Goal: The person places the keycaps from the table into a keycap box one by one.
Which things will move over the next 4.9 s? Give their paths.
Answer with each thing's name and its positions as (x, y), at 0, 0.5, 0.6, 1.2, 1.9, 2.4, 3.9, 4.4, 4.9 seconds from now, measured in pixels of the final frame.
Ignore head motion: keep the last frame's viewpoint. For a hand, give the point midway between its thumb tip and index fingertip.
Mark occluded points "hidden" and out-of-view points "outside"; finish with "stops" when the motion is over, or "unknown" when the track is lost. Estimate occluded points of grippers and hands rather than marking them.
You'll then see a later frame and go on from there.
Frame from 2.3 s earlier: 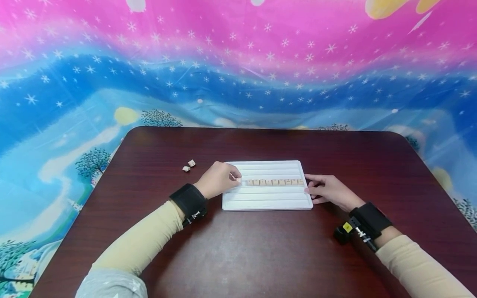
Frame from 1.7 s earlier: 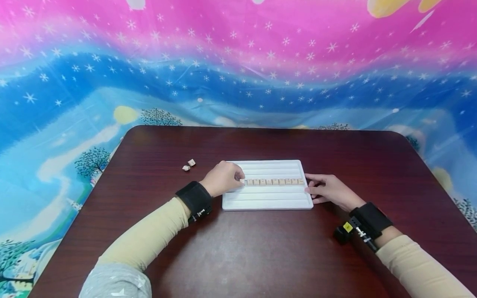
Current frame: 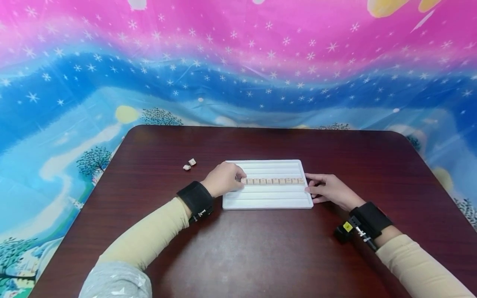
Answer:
small beige keycap: (187, 167) (187, 167) (187, 167) hidden hidden (186, 167) (187, 168) (194, 171) (209, 174)
left hand: (247, 182) (242, 180) (240, 180) (205, 163) (190, 165) (189, 166) (192, 169) (198, 173) (213, 174)

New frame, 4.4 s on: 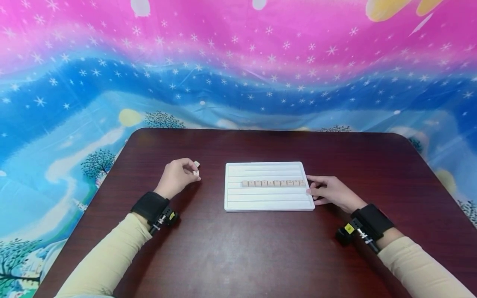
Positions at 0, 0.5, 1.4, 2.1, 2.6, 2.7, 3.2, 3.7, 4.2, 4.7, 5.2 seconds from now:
small beige keycap: (196, 173) (210, 175) (234, 178) (238, 183) stops
left hand: (200, 175) (215, 176) (238, 180) (242, 186) (243, 186) (243, 186) (243, 186) (243, 186) (238, 180) (214, 168) (203, 163)

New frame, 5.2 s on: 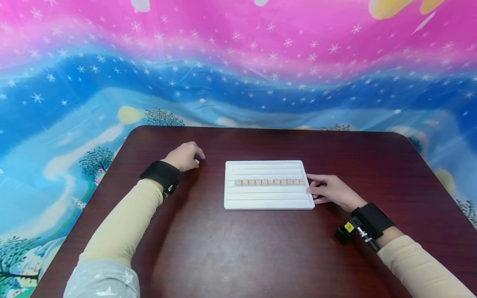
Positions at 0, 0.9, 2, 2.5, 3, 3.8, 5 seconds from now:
small beige keycap: hidden (196, 159) (216, 168) (226, 173) (232, 181) stops
left hand: (202, 162) (200, 159) (220, 169) (230, 176) (236, 184) stops

